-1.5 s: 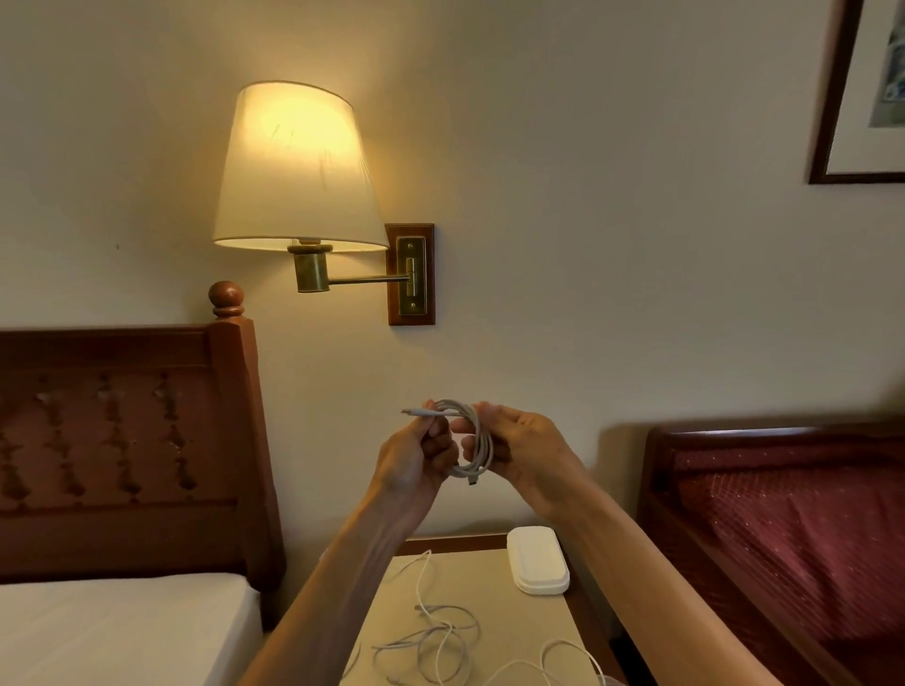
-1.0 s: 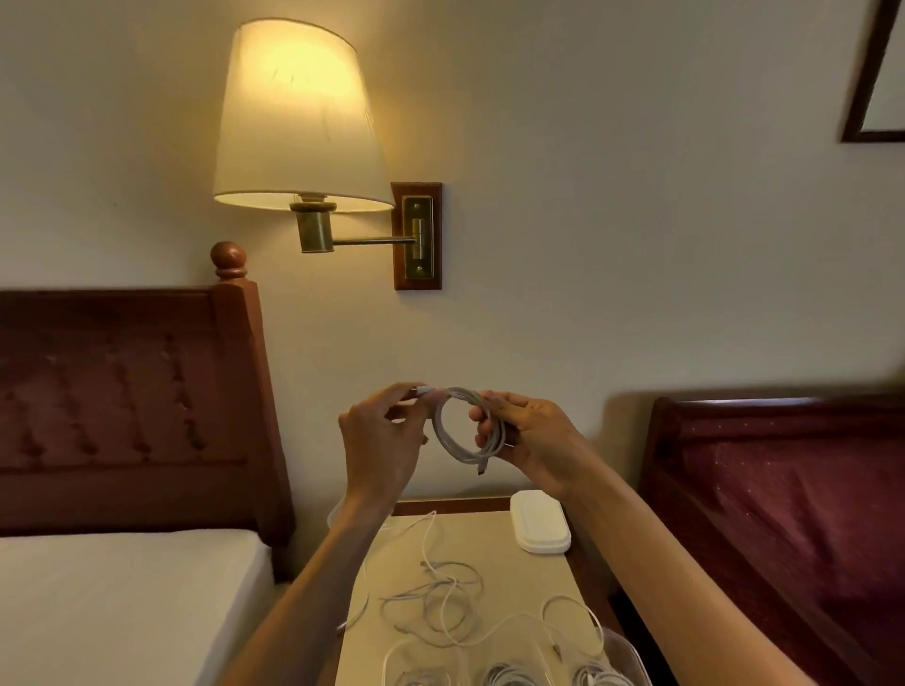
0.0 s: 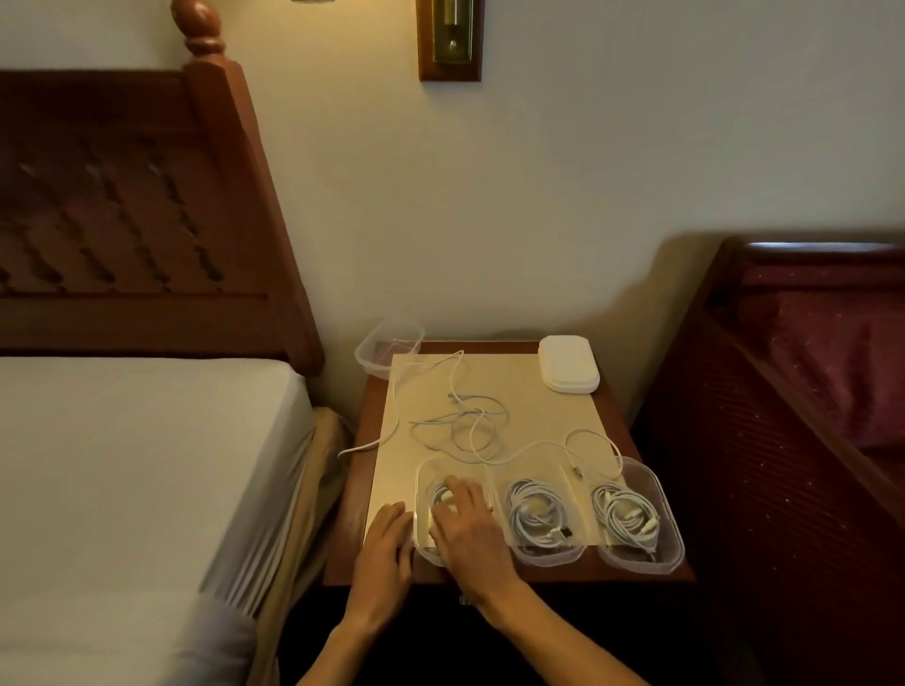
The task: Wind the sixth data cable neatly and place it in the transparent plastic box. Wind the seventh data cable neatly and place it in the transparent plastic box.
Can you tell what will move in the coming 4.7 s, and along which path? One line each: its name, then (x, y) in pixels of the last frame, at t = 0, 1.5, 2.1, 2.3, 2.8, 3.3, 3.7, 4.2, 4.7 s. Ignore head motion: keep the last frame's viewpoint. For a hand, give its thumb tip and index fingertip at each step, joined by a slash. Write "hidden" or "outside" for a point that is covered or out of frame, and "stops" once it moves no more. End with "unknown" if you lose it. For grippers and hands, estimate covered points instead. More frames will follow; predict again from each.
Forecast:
gray data cable: (444, 501) (462, 495) (462, 495) (462, 495) (462, 495) (462, 495) (462, 495) hidden hidden
transparent plastic box: (389, 348) (373, 344) (361, 458) (366, 476) (371, 509) (378, 484) (378, 484) hidden hidden
white data cable: (485, 453) (485, 453) (485, 453) (485, 453) (482, 439) (508, 267) (500, 193) (520, 165) (481, 118)
left hand: (408, 539)/(415, 513) (391, 499)/(396, 472) (305, 449)/(342, 453) (357, 456)/(362, 466) (362, 479)/(354, 498) (485, 305)/(499, 253) (408, 106)/(416, 113) (518, 171)/(529, 188) (403, 109)/(405, 142)
right hand: (435, 540)/(437, 519) (396, 373)/(388, 367) (392, 512)/(389, 515) (385, 539)/(380, 530) (482, 439)/(487, 451) (519, 269)/(517, 276) (587, 275)/(579, 302) (520, 157)/(511, 189) (562, 141)/(558, 162)

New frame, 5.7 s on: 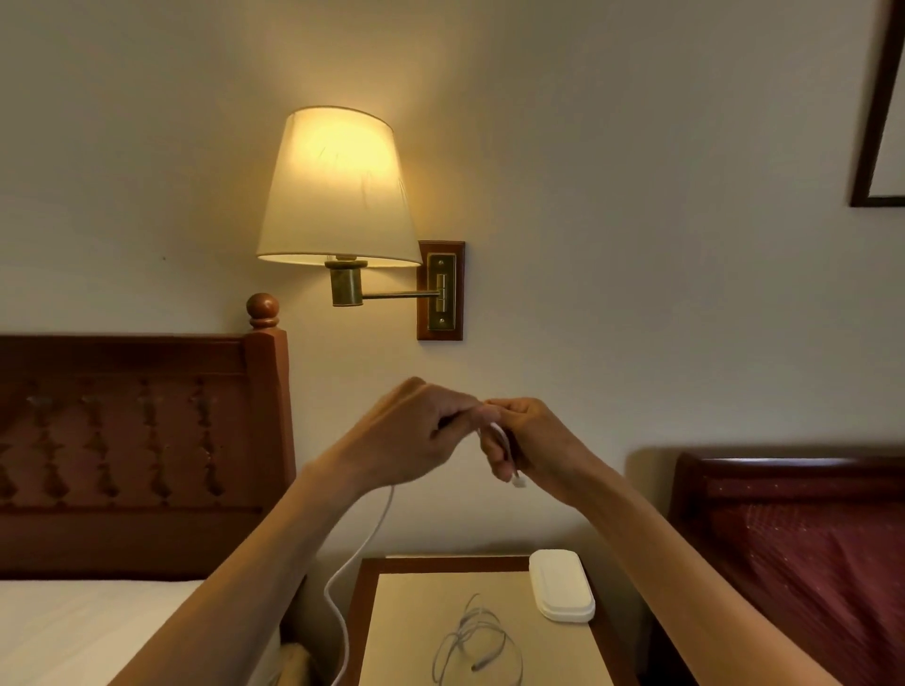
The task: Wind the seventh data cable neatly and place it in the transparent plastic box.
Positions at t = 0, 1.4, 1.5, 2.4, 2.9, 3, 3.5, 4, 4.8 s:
white data cable: (495, 431) (502, 448) (495, 446) (533, 386) (510, 441) (509, 438) (519, 424) (519, 412) (497, 421)
left hand: (496, 414)/(481, 446) (491, 422)/(489, 441) (479, 406)/(477, 424) (443, 437)/(438, 470) (496, 416)/(471, 450) (490, 405)/(470, 431) (439, 420)/(432, 454) (483, 527)/(440, 555) (476, 373)/(468, 402)
right hand: (483, 403)/(467, 436) (498, 412)/(483, 451) (501, 408)/(483, 445) (555, 350)/(563, 357) (497, 397)/(483, 434) (497, 400)/(481, 440) (534, 379)/(542, 401) (524, 369)/(503, 397) (518, 374)/(511, 398)

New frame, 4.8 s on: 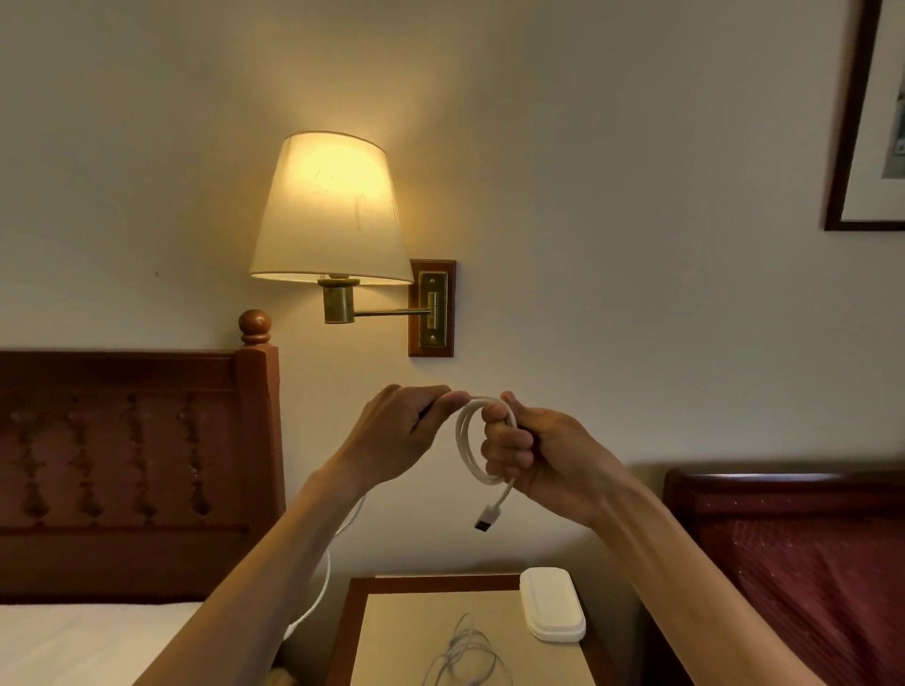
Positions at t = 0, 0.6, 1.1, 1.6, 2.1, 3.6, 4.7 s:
white data cable: (484, 440) (527, 430) (485, 447) (546, 394) (489, 456) (486, 426) (482, 432)
left hand: (464, 392)/(456, 420) (492, 537)/(469, 564) (473, 401)/(469, 419) (383, 439)/(390, 462) (459, 396)/(442, 430) (475, 440)/(483, 460) (456, 389)/(484, 431)
right hand: (505, 393)/(498, 417) (521, 384)/(507, 420) (509, 400)/(488, 438) (573, 348)/(559, 367) (493, 420)/(482, 468) (508, 384)/(500, 414) (488, 376)/(491, 420)

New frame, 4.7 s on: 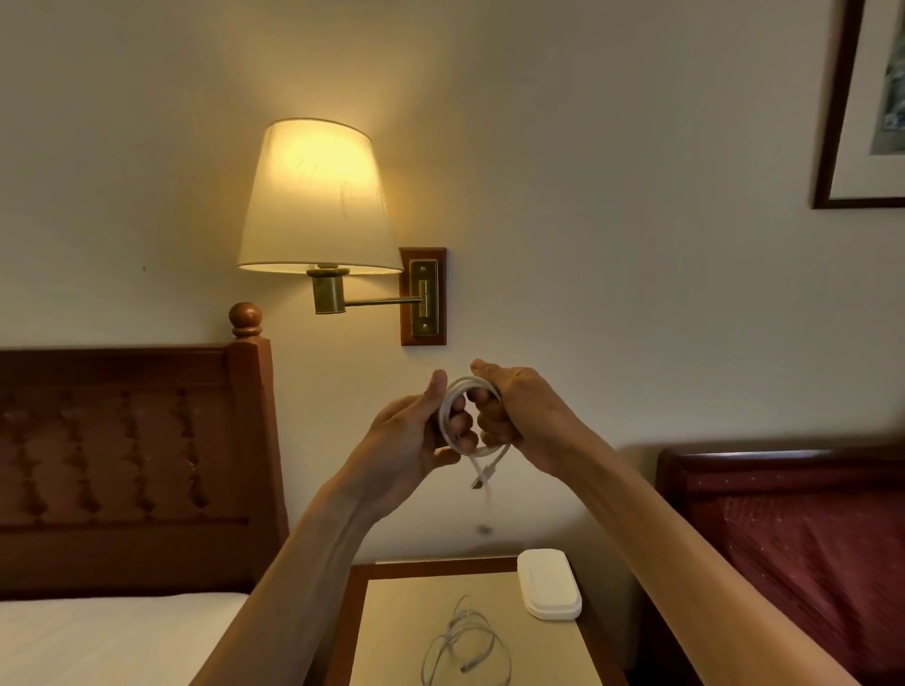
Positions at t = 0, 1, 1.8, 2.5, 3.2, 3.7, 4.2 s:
white data cable: (471, 416) (454, 424) (452, 423) (464, 438) (451, 486) outside outside
left hand: (444, 374)/(473, 415) (429, 393)/(441, 436) (417, 391)/(427, 428) (426, 408)/(438, 450) (407, 468)/(440, 492) outside outside
right hand: (477, 360)/(480, 404) (456, 430)/(465, 429) (447, 512)/(437, 501) (490, 434)/(468, 432) (478, 473)/(458, 465) outside outside

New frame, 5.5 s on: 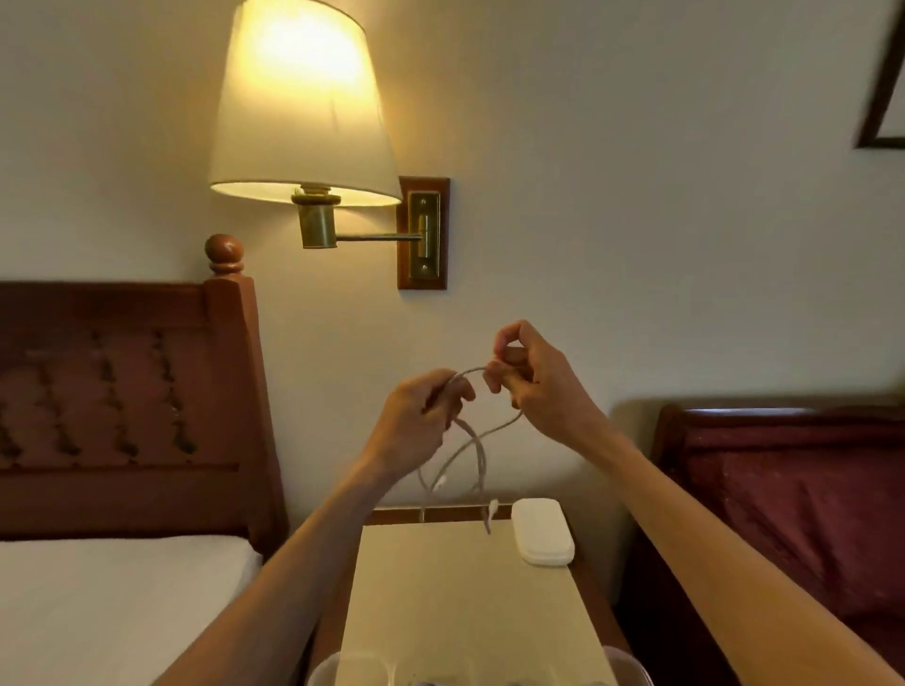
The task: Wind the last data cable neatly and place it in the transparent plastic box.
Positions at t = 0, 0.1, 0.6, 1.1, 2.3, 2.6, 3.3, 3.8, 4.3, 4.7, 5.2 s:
gray data cable: (467, 431) (466, 417) (463, 431) (456, 433) (423, 431) (442, 428) (490, 403) (487, 409) (468, 407) (560, 407) (523, 371)
left hand: (461, 383)/(476, 396) (463, 353)/(473, 365) (469, 375)/(475, 383) (417, 363)/(424, 391) (357, 322)/(374, 321) (396, 368)/(382, 407) (428, 363)/(433, 355) (452, 322)/(455, 316) (501, 326)/(503, 337) (545, 449)/(510, 482) (533, 288)/(520, 323)
right hand: (490, 364)/(490, 356) (488, 369)/(486, 367) (532, 345)/(527, 356) (546, 343)/(561, 381) (451, 441)/(439, 438) (475, 427)/(454, 432) (548, 386)/(523, 402) (556, 369)/(535, 362) (572, 291)/(575, 310) (629, 273)/(592, 291) (553, 331)/(532, 357)

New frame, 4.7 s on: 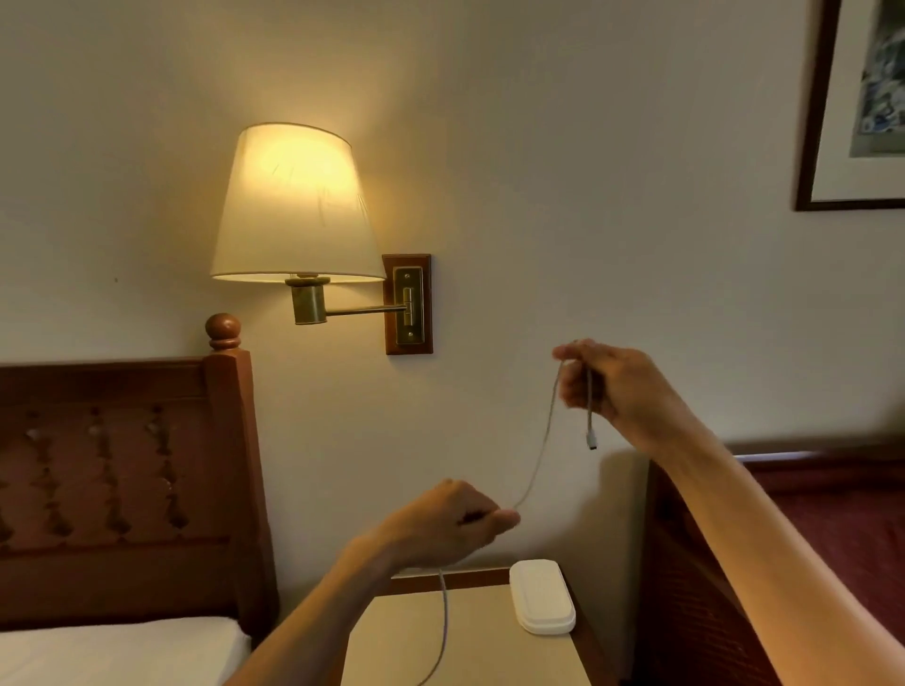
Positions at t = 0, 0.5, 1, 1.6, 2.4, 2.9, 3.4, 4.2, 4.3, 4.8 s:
gray data cable: (537, 467) (496, 434) (533, 370) (519, 428) (520, 429) (474, 484) (478, 514) (455, 512) (453, 510) (453, 504)
left hand: (516, 511)/(487, 546) (490, 364)/(482, 394) (456, 435)/(461, 465) (505, 401)/(500, 413) (466, 529)/(447, 555) (414, 462)/(405, 490) (468, 523)/(460, 548) (423, 476)/(433, 461) (424, 475)/(435, 462) (454, 491)/(472, 484)
right hand: (580, 342)/(550, 359) (513, 400)/(492, 426) (560, 341)/(568, 341) (519, 403)/(506, 445) (526, 390)/(513, 415) (489, 443)/(495, 468) (467, 472)/(458, 511) (464, 461)/(473, 492) (465, 461)/(473, 490) (467, 456)/(457, 497)

